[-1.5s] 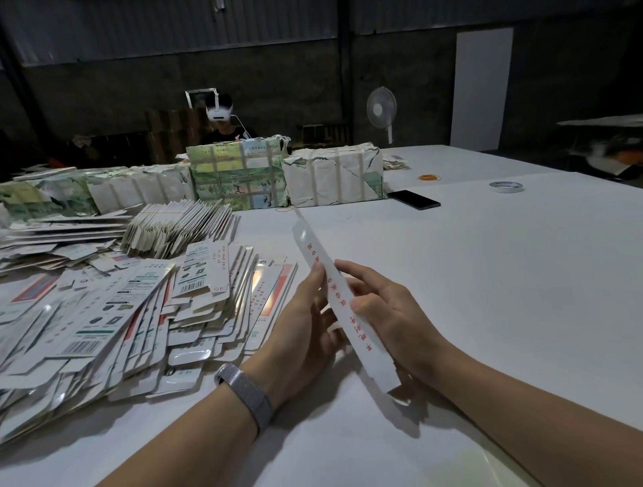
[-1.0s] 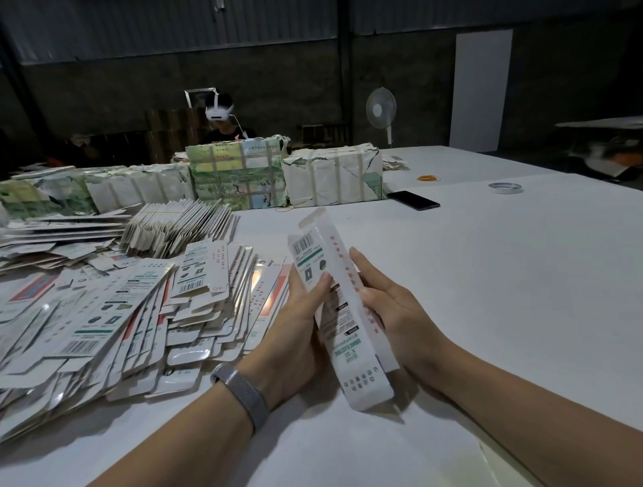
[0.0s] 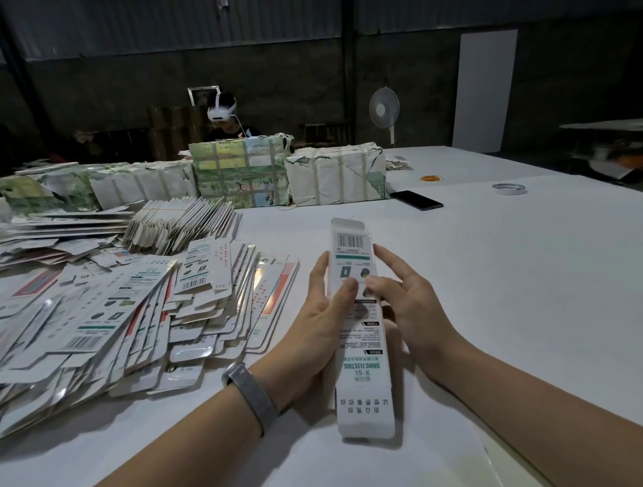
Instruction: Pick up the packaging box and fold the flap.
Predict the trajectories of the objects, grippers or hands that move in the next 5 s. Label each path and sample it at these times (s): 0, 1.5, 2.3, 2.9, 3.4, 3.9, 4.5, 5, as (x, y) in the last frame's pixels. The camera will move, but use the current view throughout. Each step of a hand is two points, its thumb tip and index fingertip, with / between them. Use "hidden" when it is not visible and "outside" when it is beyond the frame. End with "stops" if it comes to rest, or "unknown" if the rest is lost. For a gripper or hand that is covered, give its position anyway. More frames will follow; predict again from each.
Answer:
white and pink toothbrush carton: (360, 323) (369, 358) (364, 360) (360, 362) (363, 365) (374, 379) (354, 381) (360, 376)
left hand: (356, 283)/(332, 243) (350, 285)/(359, 276) (354, 289)/(347, 277) (350, 289)/(349, 281) (354, 287)/(353, 283) (364, 302)/(364, 292) (349, 290)/(353, 301) (358, 290)/(362, 294)
right hand: (366, 276)/(366, 241) (366, 285)/(357, 277) (366, 285)/(363, 274) (363, 284)/(353, 270) (365, 286)/(353, 272) (363, 286)/(363, 287) (357, 291)/(364, 300) (362, 286)/(369, 298)

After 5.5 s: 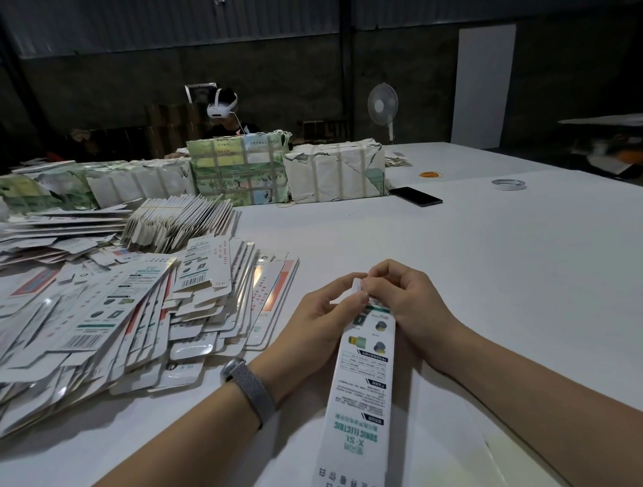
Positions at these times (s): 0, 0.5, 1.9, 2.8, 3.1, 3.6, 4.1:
white and pink toothbrush carton: (363, 374) (355, 371) (353, 364) (364, 369) (359, 368) (361, 366) (365, 368)
left hand: (366, 294)/(378, 280) (364, 295)/(374, 275) (349, 284)/(348, 274) (359, 292)/(361, 272) (355, 289)/(356, 275) (354, 287)/(355, 279) (355, 287)/(354, 284)
right hand: (360, 283)/(368, 290) (363, 278)/(372, 289) (362, 273)/(369, 269) (371, 270)/(377, 286) (369, 270)/(371, 285) (363, 287)/(365, 284) (363, 286)/(365, 284)

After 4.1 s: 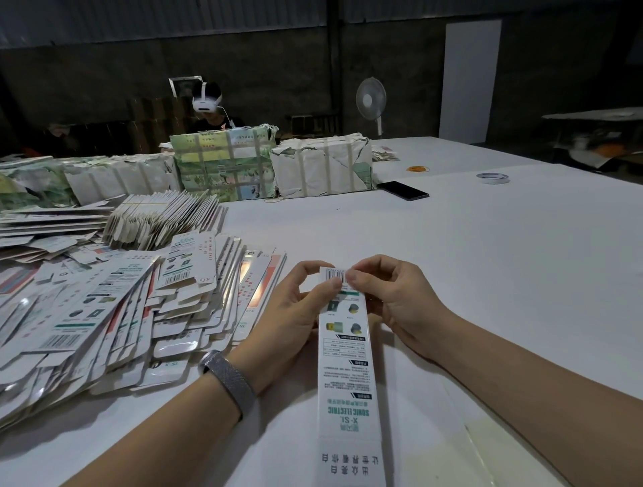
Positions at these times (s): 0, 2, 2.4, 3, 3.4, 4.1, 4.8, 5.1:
white and pink toothbrush carton: (346, 359) outside hidden hidden hidden hidden hidden hidden
white and pink toothbrush carton: (188, 259) (188, 259) (188, 259) (229, 256) (363, 240) (313, 295) (335, 303) (339, 311)
left hand: (340, 281)/(339, 278) (332, 283)/(334, 283) (319, 293)/(327, 293) (250, 277)/(257, 251) (336, 281)/(343, 252) (268, 248)/(324, 262) (316, 263)/(340, 276) (315, 264)/(339, 266)
right hand: (348, 279)/(350, 278) (512, 249)/(505, 238) (335, 284)/(327, 283) (341, 290)/(328, 289) (364, 243)/(359, 246) (320, 281)/(307, 270) (344, 261)/(329, 252) (345, 263)/(342, 235)

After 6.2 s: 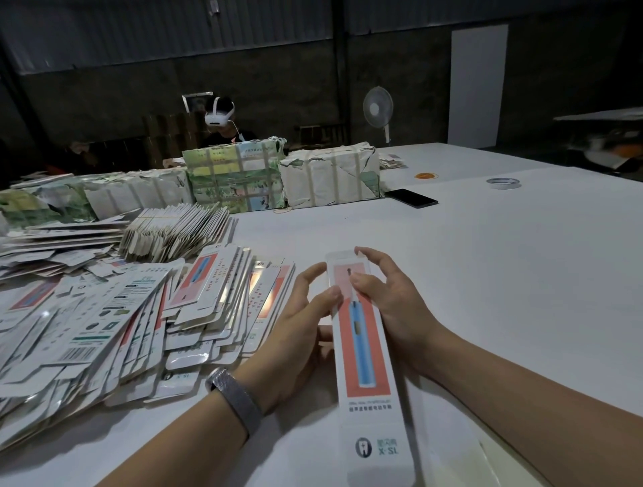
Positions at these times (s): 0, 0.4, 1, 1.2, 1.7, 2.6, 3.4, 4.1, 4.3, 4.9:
white and pink toothbrush carton: (361, 346) (359, 349) (359, 353) (361, 351) (359, 349) (336, 369) (330, 368) (332, 363) (334, 366) (331, 377)
left hand: (340, 285)/(338, 265) (337, 281)/(339, 271) (332, 285)/(341, 281) (334, 284)/(336, 276) (334, 281)/(340, 274) (335, 288)/(347, 279) (341, 293)/(355, 286) (351, 297)/(359, 281) (354, 298)/(360, 279) (341, 301)/(352, 274)
right hand: (353, 269)/(351, 250) (351, 271)/(356, 256) (348, 275)/(355, 265) (349, 273)/(364, 252) (351, 272)/(350, 261) (352, 276)/(351, 280) (353, 279)/(352, 291) (362, 275)/(355, 284) stops

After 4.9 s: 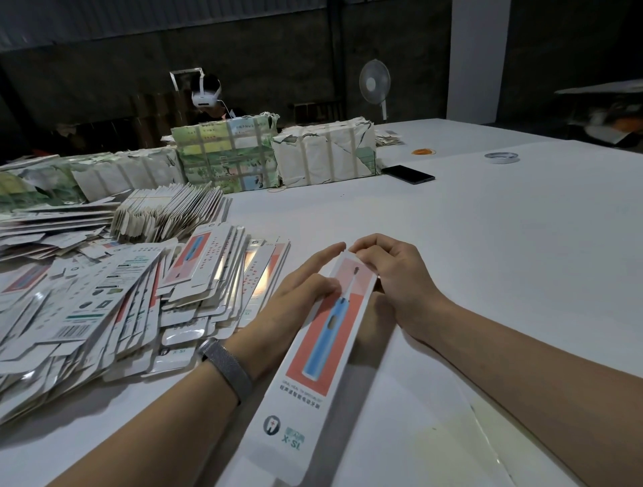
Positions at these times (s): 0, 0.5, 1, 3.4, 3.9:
white and pink toothbrush carton: (323, 343) (344, 333) (351, 328) outside hidden
left hand: (336, 275)/(346, 248) (333, 275)/(330, 247) (333, 273)/(328, 246) (339, 286)/(350, 282) (260, 265)/(248, 232)
right hand: (358, 252)/(349, 258) (349, 245)/(352, 240) (353, 240)/(357, 245) (462, 260)/(453, 235) (333, 279)/(320, 270)

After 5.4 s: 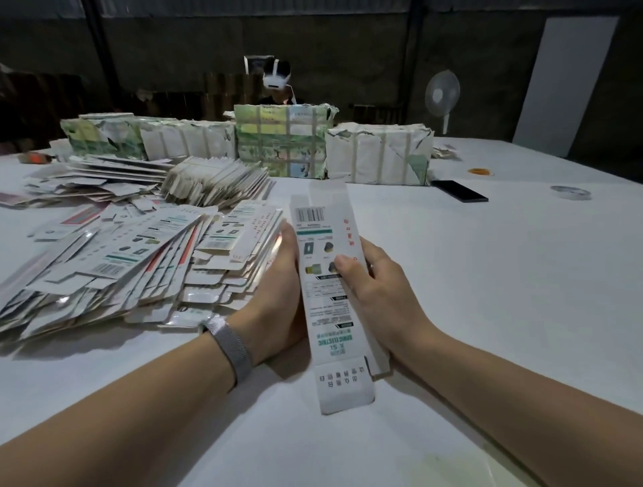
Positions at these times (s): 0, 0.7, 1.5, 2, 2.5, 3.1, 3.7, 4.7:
white and pink toothbrush carton: (334, 296) (327, 310) (350, 316) (360, 320) (359, 328) (361, 327) (356, 328) (313, 338)
left hand: (287, 220)/(354, 240) (304, 224)/(356, 248) (323, 232)/(342, 245) (327, 242)/(334, 231) (335, 242)/(343, 236) (338, 242)/(345, 238) (338, 241)/(343, 239) (339, 252)/(357, 244)
right hand: (337, 253)/(324, 244) (334, 257)/(321, 245) (351, 259)/(325, 238) (357, 263)/(342, 222) (358, 248)/(351, 244) (359, 246)/(357, 242) (364, 246)/(366, 228) (355, 255)/(355, 256)

